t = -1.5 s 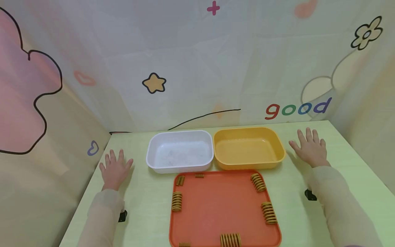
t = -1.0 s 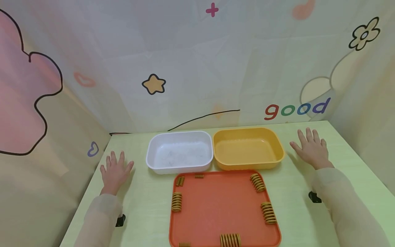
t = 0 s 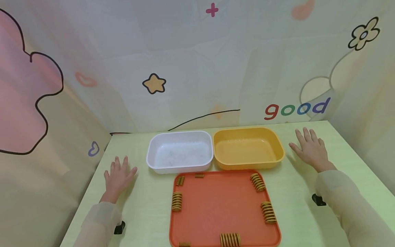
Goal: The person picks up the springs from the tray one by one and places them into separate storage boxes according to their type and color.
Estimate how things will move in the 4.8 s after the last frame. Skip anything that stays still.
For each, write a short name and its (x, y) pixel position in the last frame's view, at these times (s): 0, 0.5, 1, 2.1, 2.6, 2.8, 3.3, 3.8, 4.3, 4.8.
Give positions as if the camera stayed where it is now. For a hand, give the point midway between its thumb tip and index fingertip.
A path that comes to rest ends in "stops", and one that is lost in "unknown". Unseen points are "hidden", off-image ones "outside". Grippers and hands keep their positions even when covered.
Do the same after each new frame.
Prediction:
right hand: (288, 136) (287, 136) (286, 135) (279, 140) (277, 144) (276, 144) (273, 147) (272, 149) (270, 154) (267, 159)

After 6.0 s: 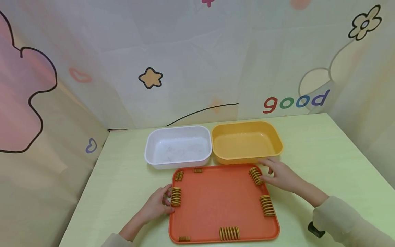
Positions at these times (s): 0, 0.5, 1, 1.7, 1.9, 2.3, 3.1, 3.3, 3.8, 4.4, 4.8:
large yellow coil spring: (257, 176) (257, 176) (257, 176) (257, 176) (256, 176) (254, 176) (255, 177) (254, 174) (253, 171) (253, 169) (252, 167)

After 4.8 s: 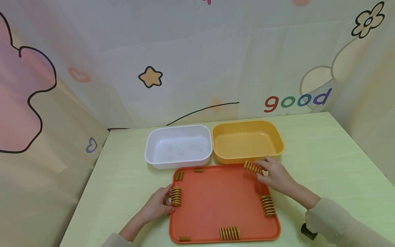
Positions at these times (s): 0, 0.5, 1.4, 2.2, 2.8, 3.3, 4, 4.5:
large yellow coil spring: (253, 167) (253, 163) (252, 158) (250, 152) (248, 150) (247, 148) (244, 145) (242, 145)
right hand: (253, 166) (254, 162) (252, 157) (250, 152) (249, 151) (247, 148) (245, 146) (243, 144)

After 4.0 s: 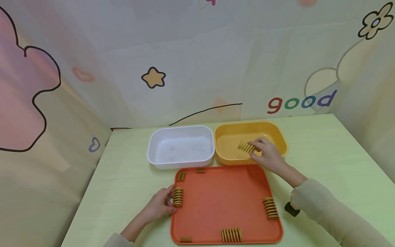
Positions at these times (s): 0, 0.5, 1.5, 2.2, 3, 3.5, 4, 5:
large yellow coil spring: (247, 147) (245, 149) (242, 146) (240, 145) (239, 142) stops
right hand: (247, 147) (246, 146) (243, 143) (242, 143) (241, 140) stops

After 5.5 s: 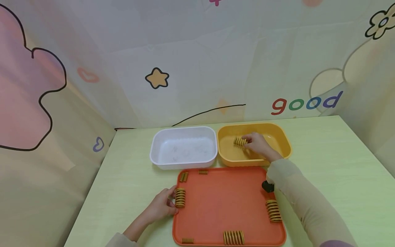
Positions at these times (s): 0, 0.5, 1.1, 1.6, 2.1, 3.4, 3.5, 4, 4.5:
large yellow coil spring: (241, 143) (240, 144) (240, 145) (230, 157) stops
right hand: (242, 141) (240, 142) (242, 140) (244, 140) (246, 141) (247, 147) (247, 147) (248, 151) (250, 156)

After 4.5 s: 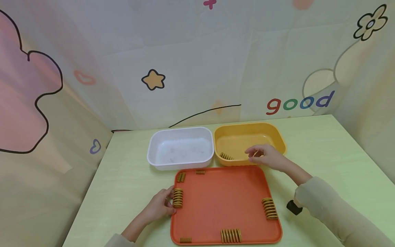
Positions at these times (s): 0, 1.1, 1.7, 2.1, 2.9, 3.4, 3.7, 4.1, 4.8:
left hand: (179, 192) (179, 192) (180, 192) (180, 192) (179, 192) (180, 192) (181, 189) (184, 183) (191, 175)
right hand: (246, 155) (253, 167) (255, 170) (257, 170) (259, 172) stops

